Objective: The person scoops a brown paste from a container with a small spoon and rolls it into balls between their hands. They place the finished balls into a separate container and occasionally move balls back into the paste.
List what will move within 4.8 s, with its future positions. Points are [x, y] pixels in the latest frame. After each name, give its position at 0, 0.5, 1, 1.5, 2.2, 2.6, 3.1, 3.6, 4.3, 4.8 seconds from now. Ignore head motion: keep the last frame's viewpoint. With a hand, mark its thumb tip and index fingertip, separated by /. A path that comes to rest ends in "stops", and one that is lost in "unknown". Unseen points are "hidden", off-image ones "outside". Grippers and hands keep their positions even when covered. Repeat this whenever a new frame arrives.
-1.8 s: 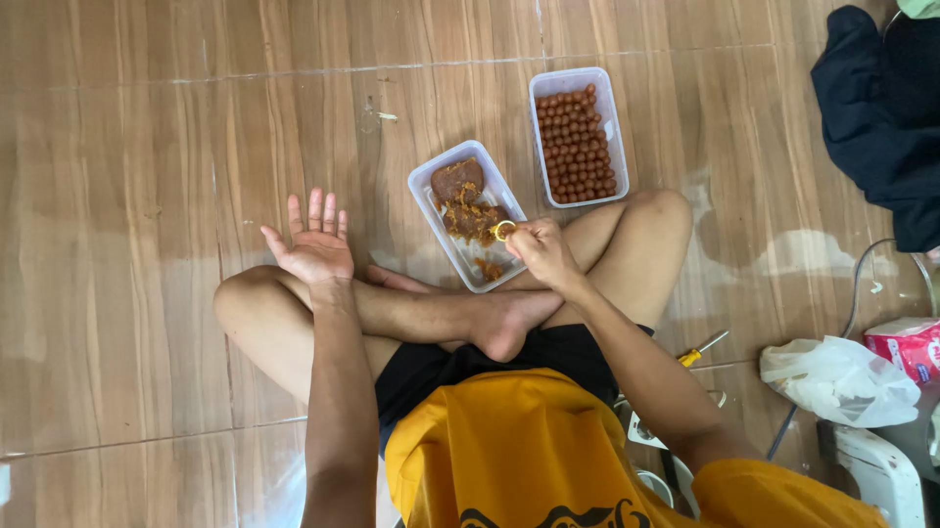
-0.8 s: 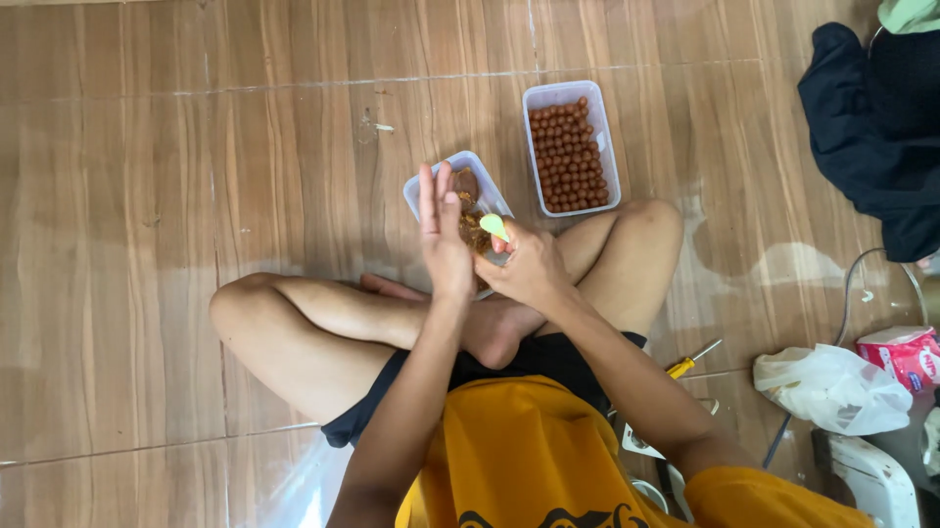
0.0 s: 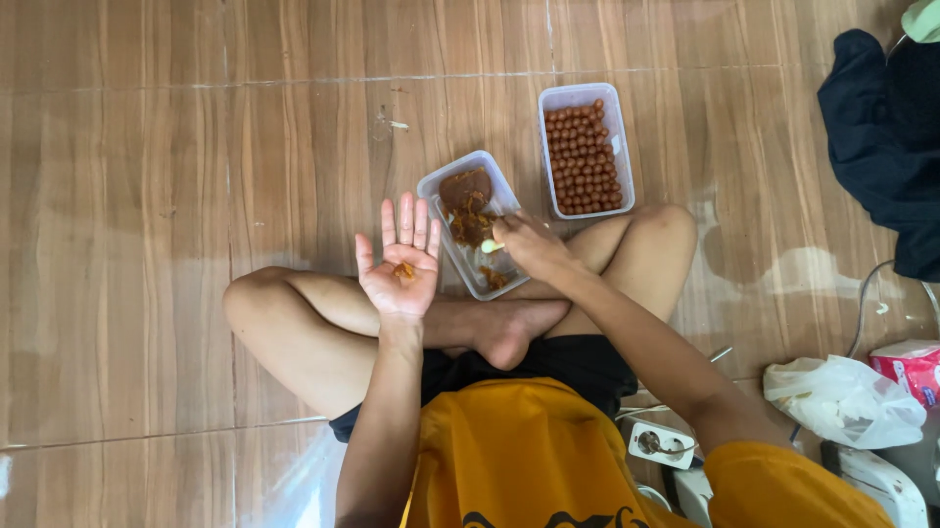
small pale green measuring spoon: [492, 245] [521, 243] [538, 238] stops
left hand: [356, 234]/[384, 201] [366, 237]/[393, 206] [452, 241]/[455, 194] [542, 260]/[506, 192] [609, 277]/[614, 188] [641, 319]/[681, 234] [567, 239]/[565, 182] [656, 394]/[726, 310] [626, 382]/[693, 299] [618, 371]/[679, 287]
right hand: [505, 243]/[501, 235] [513, 257]/[508, 255] [498, 258]/[490, 172] [582, 221]/[506, 176] [617, 217]/[535, 174] [656, 357]/[704, 263] [636, 205]/[559, 173] [605, 201]/[491, 198] [637, 325]/[675, 228] [559, 217]/[467, 140]

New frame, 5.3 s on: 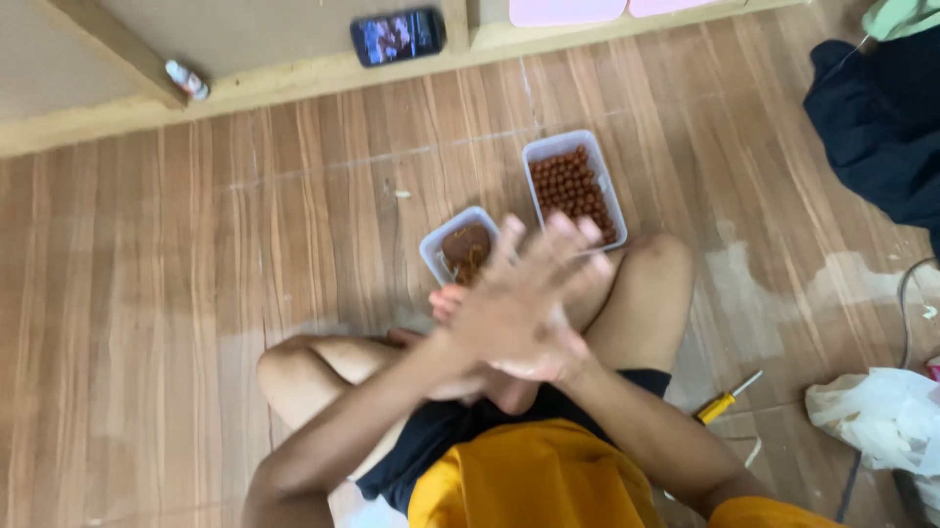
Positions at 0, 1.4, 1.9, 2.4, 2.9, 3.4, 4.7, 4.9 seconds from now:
small pale green measuring spoon: [519, 295] [519, 295] [519, 295] [519, 295] [519, 295] [499, 314] [487, 338] [484, 341]
small brown paste ball: hidden [621, 217] [604, 206] [597, 202] [591, 200] hidden hidden hidden
left hand: [600, 354]/[603, 267] [282, 322]/[315, 281] [284, 330]/[316, 290] [288, 325]/[320, 287] [289, 324]/[323, 286] [291, 320]/[322, 283] stops
right hand: [531, 284]/[455, 280] [617, 224]/[610, 205] [613, 210]/[595, 199] [615, 221]/[597, 209] [608, 220]/[589, 206] [527, 313]/[524, 312] [519, 341]/[521, 335] [514, 345]/[521, 340]

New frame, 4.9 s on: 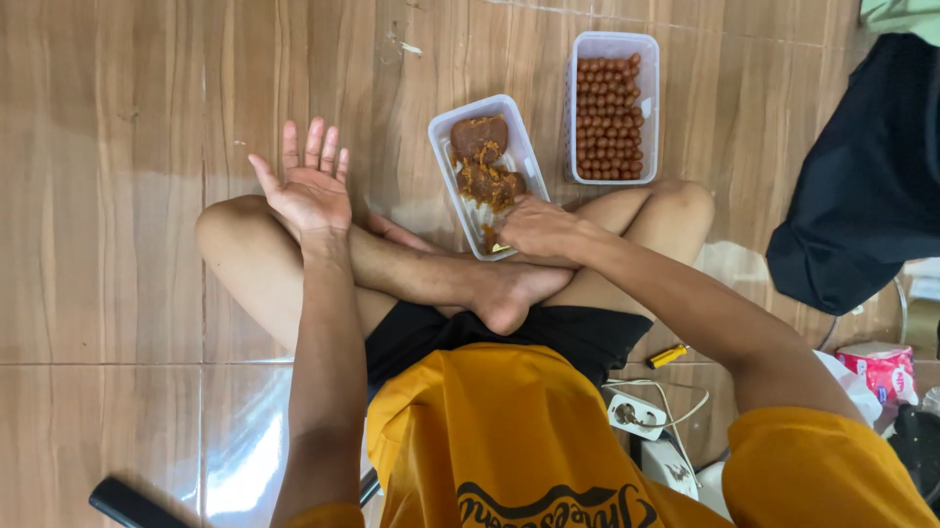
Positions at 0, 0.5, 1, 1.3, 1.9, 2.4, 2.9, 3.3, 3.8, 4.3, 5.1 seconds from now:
small pale green measuring spoon: [502, 243] [508, 243] [509, 239] [512, 237] [516, 203] [528, 180] [534, 191] [526, 188] [532, 191] [541, 193] [537, 176]
small brown paste ball: hidden hidden hidden [501, 246] [501, 202] [523, 181] [527, 184] [523, 186] [529, 181] [542, 193] [521, 182]
left hand: [249, 158]/[292, 120] [254, 159]/[298, 125] [258, 158]/[300, 124] [257, 157]/[298, 126] [264, 155]/[302, 125] [265, 151]/[303, 121] [267, 149]/[305, 121] [271, 149]/[307, 122] [271, 146]/[308, 119] [272, 146]/[306, 120] [439, 161]/[453, 126]
right hand: [512, 247]/[519, 243] [522, 236]/[510, 240] [519, 231]/[508, 233] [518, 229]/[512, 233] [527, 203]/[518, 211] [530, 186]/[543, 215] [552, 182]/[531, 215] [519, 192]/[527, 219] [542, 178]/[536, 215] [552, 199]/[557, 223] [525, 178]/[532, 179]

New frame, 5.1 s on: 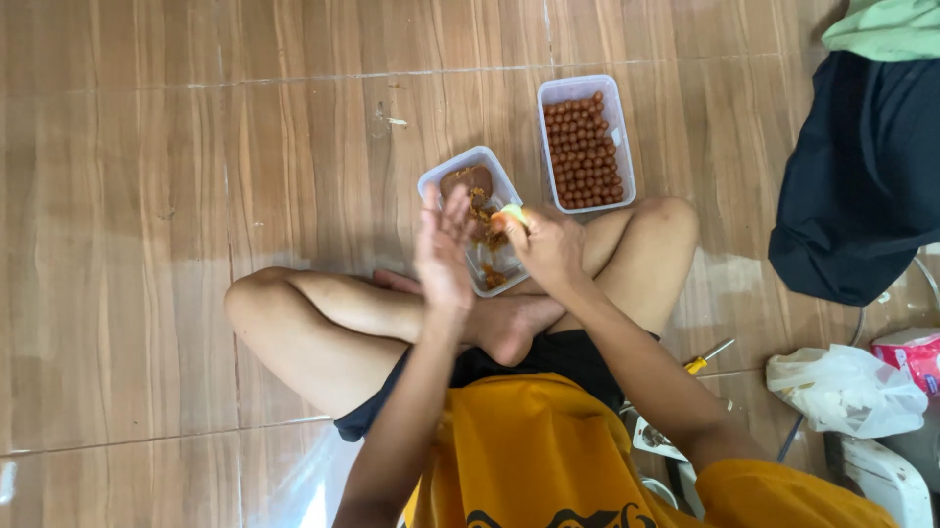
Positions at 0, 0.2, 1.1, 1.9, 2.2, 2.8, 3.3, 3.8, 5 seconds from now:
small pale green measuring spoon: [514, 214] [492, 233] [514, 242] [549, 237] stops
small brown paste ball: [499, 221] [483, 228] [416, 254] hidden hidden hidden hidden hidden hidden
left hand: [422, 213]/[433, 182] [461, 212]/[448, 190] [375, 220]/[395, 194] [521, 252]/[488, 184] [595, 318]/[572, 226] [614, 333]/[629, 243] [604, 274]/[613, 175] [631, 401]/[701, 336] [594, 350]/[633, 267]
right hand: [502, 218]/[509, 217] [487, 238]/[499, 237] [507, 244]/[499, 231] [568, 223]/[511, 162] [589, 263]/[536, 187] [631, 215]/[551, 152] [633, 191]/[507, 156] [639, 247]/[560, 171] [625, 239]/[568, 180]

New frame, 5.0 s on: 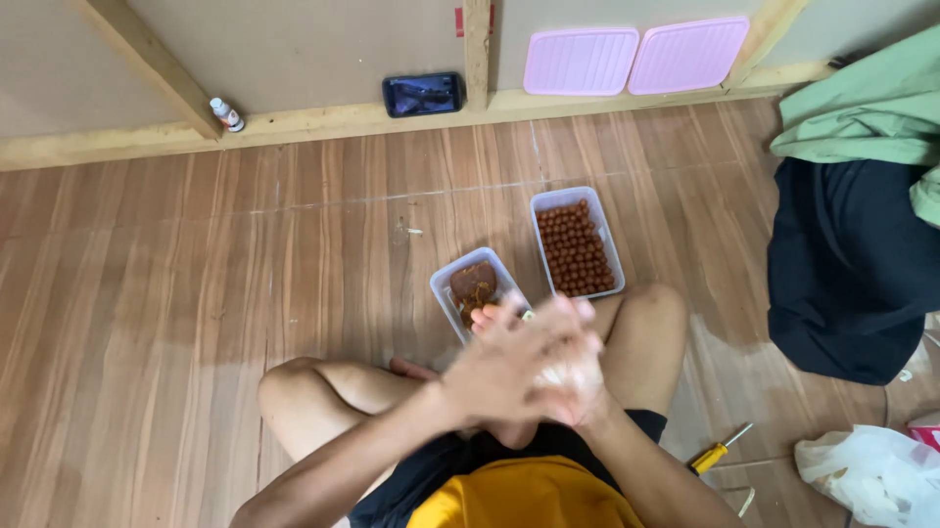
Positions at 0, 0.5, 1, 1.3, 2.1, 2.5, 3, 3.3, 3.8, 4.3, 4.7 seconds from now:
left hand: [573, 421]/[600, 341] [580, 400]/[594, 311] [610, 489]/[661, 417] [599, 420]/[618, 322] [603, 424]/[635, 331] [614, 428]/[638, 346] [600, 475]/[647, 399] [589, 478]/[610, 392] [571, 441]/[589, 366] [572, 413]/[583, 343] [482, 358]/[461, 298]
right hand: [594, 319]/[530, 270] [592, 402]/[603, 322] [616, 335]/[559, 271] [535, 435]/[497, 337] [556, 324]/[479, 312] [543, 309]/[465, 317] [572, 333]/[495, 337] [523, 337]/[445, 356] [557, 324]/[471, 344] [539, 334]/[483, 350] [526, 362]/[486, 357]

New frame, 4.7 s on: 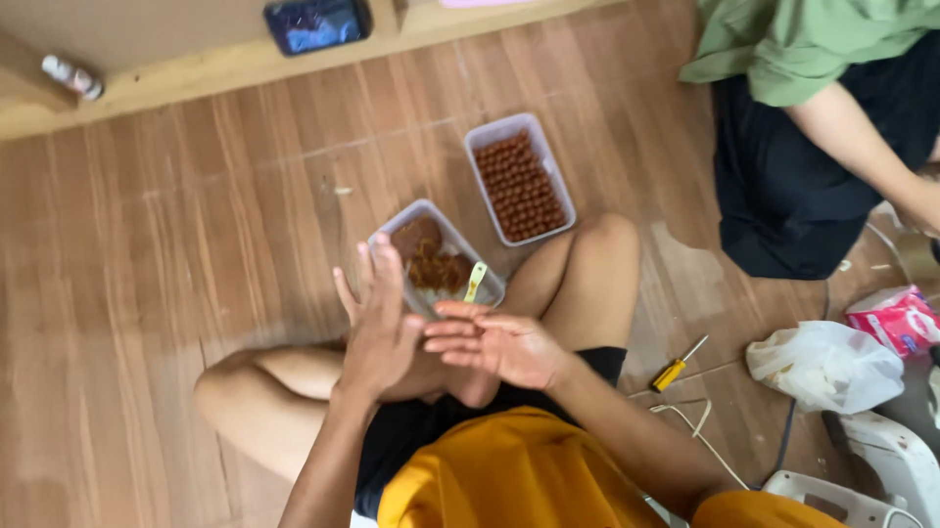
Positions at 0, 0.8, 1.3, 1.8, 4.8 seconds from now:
small brown paste ball: hidden [574, 194] [543, 195] [521, 203] [525, 200]
left hand: [433, 314]/[399, 249] [90, 514]/[98, 425] [80, 505]/[90, 416] [81, 504]/[92, 416] unknown
right hand: [482, 308]/[438, 307] [590, 179]/[562, 185] [547, 195]/[541, 187] [522, 209]/[518, 196] [526, 198]/[516, 190]

